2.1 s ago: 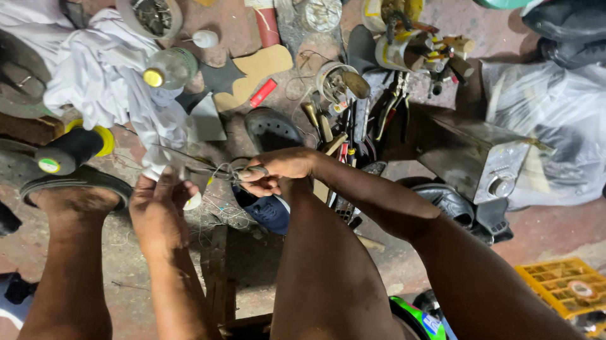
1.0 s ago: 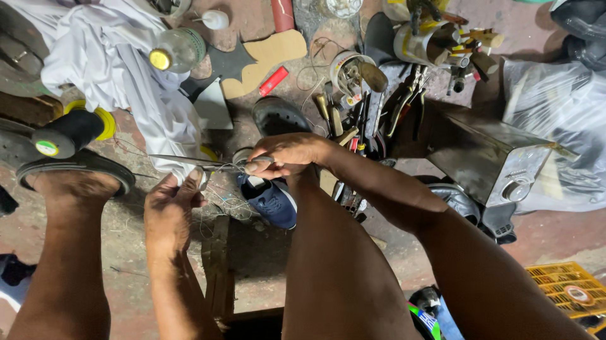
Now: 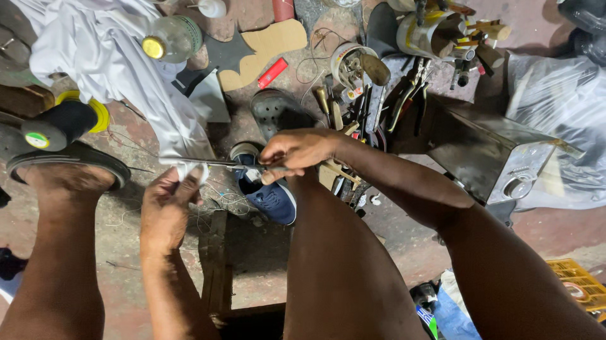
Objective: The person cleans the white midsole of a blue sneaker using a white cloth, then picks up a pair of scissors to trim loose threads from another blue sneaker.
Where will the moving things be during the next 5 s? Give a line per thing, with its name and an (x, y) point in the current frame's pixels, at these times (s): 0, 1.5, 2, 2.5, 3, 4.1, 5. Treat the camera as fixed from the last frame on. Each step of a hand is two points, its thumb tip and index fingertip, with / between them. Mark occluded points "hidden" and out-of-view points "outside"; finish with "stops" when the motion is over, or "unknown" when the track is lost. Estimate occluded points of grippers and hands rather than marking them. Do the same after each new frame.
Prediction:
metal scissors: (227, 164) (222, 166) (200, 166) (204, 167) (204, 167) (237, 160) (339, 108)
large white cloth: (102, 52) (108, 51) (109, 48) (112, 48) (107, 52) (119, 45) (119, 45)
small white cloth scrap: hidden (189, 184) (189, 185) (186, 187) (187, 188) (193, 185) (279, 135)
left hand: (194, 172)/(204, 174) (171, 171)/(191, 178) (173, 170)/(191, 173) (176, 173)/(190, 174) (178, 177)/(190, 176) (191, 180)/(203, 184) (265, 135)/(272, 130)
right hand: (265, 182)/(283, 180) (264, 166)/(285, 175) (239, 176)/(253, 176) (250, 179)/(255, 178) (246, 172)/(257, 169) (275, 184)/(282, 179) (327, 143)/(331, 134)

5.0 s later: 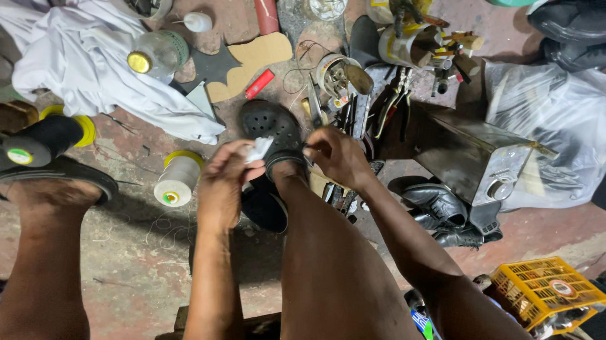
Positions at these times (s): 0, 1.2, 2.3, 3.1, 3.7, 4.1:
metal scissors: (316, 118) (320, 104) (320, 104) hidden hidden hidden
small white cloth scrap: (259, 149) (308, 147) (290, 160) (285, 115) (281, 127) (279, 125)
clear glass bottle: (160, 54) (160, 54) (159, 57) (271, 121) (270, 118) (268, 113)
yellow bottle cap with white inside: (139, 62) (139, 62) (132, 69) (283, 124) (280, 132) (275, 129)
left hand: (244, 150)/(251, 144) (303, 147)/(302, 136) (187, 69)/(139, 37) (263, 136)/(269, 80) (261, 136)/(276, 88) (261, 139)/(275, 88)
right hand: (308, 153)/(311, 144) (312, 139)/(307, 137) (290, 160)/(286, 156) (273, 138)/(279, 105) (270, 139)/(277, 113) (265, 136)/(281, 112)

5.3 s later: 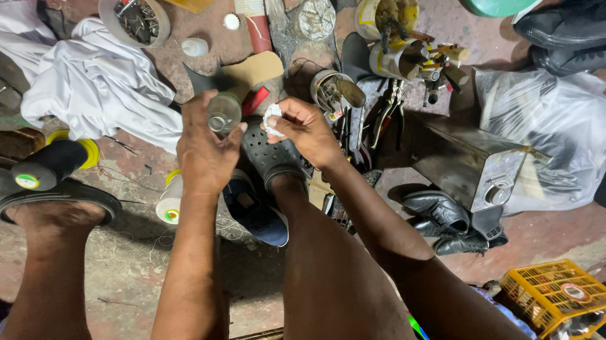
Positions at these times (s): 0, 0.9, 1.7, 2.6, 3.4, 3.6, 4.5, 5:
small white cloth scrap: (273, 119) (260, 126) (265, 130) (268, 129) (275, 132) (281, 140) (314, 175) (392, 211)
clear glass bottle: (223, 112) (229, 118) (243, 153) (238, 155) (164, 82) (154, 77) (114, 128) (114, 128)
blue sneaker with white sole: (255, 210) (255, 210) (255, 210) (255, 210) (255, 210) (255, 210) (255, 210) (262, 235)
left hand: (243, 128)/(211, 91) (252, 131)/(216, 96) (254, 168)/(236, 125) (252, 182)/(228, 150) (190, 100)/(148, 62) (182, 91)/(131, 60) (229, 189)/(216, 196) (239, 182)/(204, 186)
right hand: (269, 122)/(267, 117) (265, 126)/(258, 119) (269, 131)/(269, 123) (266, 127)/(266, 127) (280, 133)/(277, 130) (287, 140)/(283, 138) (319, 174)/(318, 174) (409, 218)/(403, 215)

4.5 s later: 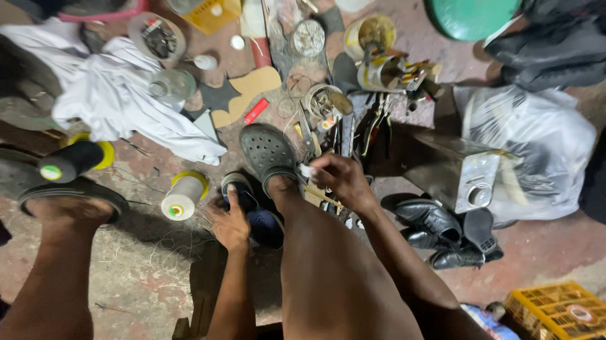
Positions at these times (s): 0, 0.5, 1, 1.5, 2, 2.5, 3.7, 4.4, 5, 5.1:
small white cloth scrap: (307, 171) (373, 196) (478, 235) outside outside outside outside outside hidden hidden
blue sneaker with white sole: (256, 212) (259, 219) outside hidden outside outside outside outside outside outside
left hand: (232, 190)/(220, 198) (240, 183)/(209, 188) (189, 274)/(175, 217) outside outside outside outside outside outside outside
right hand: (311, 170)/(310, 170) (391, 207)/(386, 204) (492, 234)/(488, 230) outside outside outside outside outside outside outside

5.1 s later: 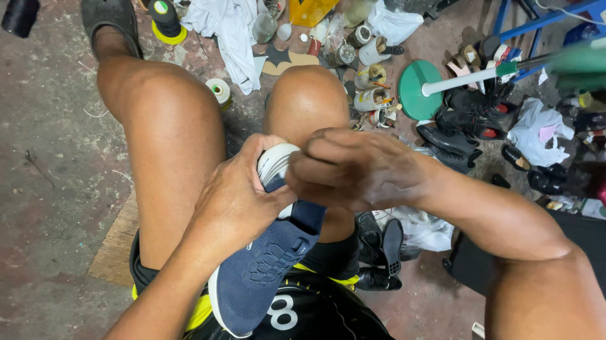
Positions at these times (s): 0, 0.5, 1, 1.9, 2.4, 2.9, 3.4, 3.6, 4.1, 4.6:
small white cloth scrap: hidden hidden hidden hidden (311, 172) (361, 176) (348, 184) (343, 179) (301, 170) (302, 164)
blue sneaker with white sole: (266, 242) (264, 245) (262, 245) (265, 241) (270, 238) (272, 234) (276, 233) (278, 232) (273, 233) (273, 231)
left hand: (295, 190)/(282, 149) (296, 199)/(283, 153) (296, 195)/(282, 152) (297, 203)/(283, 145) (294, 203)/(282, 151) (308, 177)/(286, 160) (298, 187)/(289, 152) (301, 187)/(285, 142) (302, 183)/(278, 136) (299, 183)/(275, 130)
right hand: (315, 193)/(292, 177) (318, 197)/(293, 187) (308, 198)/(295, 180) (323, 197)/(300, 179) (348, 192)/(320, 172) (372, 178)/(369, 170) (356, 184)/(356, 175) (346, 180)/(347, 167) (323, 186)/(307, 165) (315, 183)/(304, 159)

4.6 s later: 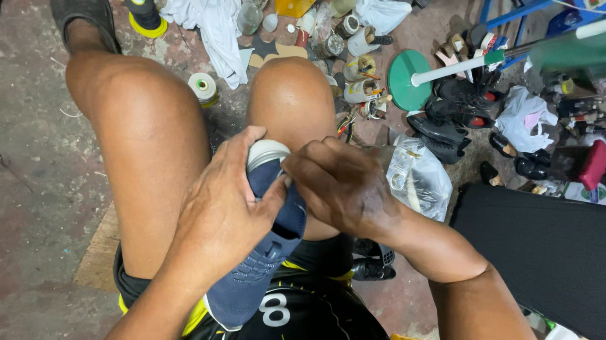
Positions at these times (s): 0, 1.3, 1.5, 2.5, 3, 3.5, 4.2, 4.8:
small white cloth scrap: (283, 165) (341, 155) (325, 166) (279, 173) (277, 170) (275, 166) (302, 165) (299, 166)
left hand: (283, 185)/(254, 130) (272, 183)/(257, 136) (276, 181)/(260, 135) (280, 182)/(257, 129) (275, 187)/(254, 132) (279, 186)/(250, 132) (257, 171)/(260, 139) (260, 180)/(266, 144)
right hand: (299, 183)/(284, 160) (333, 163)/(333, 149) (331, 172)/(325, 158) (299, 189)/(283, 170) (298, 192)/(273, 178) (302, 187)/(278, 167) (307, 173)/(303, 159) (301, 174)/(298, 159)

